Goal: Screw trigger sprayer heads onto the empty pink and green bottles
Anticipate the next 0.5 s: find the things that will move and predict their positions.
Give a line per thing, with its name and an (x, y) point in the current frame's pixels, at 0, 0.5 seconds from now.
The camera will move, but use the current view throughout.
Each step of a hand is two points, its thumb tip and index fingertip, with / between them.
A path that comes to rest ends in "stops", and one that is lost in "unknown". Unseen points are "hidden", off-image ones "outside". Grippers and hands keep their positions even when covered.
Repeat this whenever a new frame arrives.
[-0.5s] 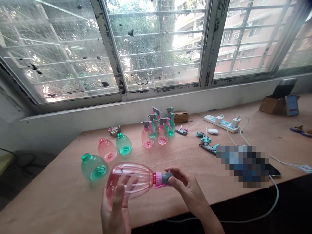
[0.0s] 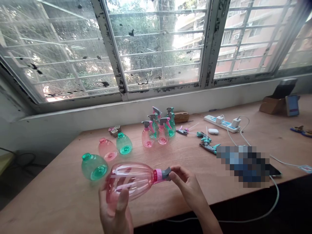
translucent pink bottle: (131, 181) (136, 187)
grey and pink trigger sprayer head: (164, 175) (170, 185)
left hand: (123, 182)/(112, 170) (135, 191)/(115, 177)
right hand: (169, 172)/(168, 174) (171, 171)/(171, 182)

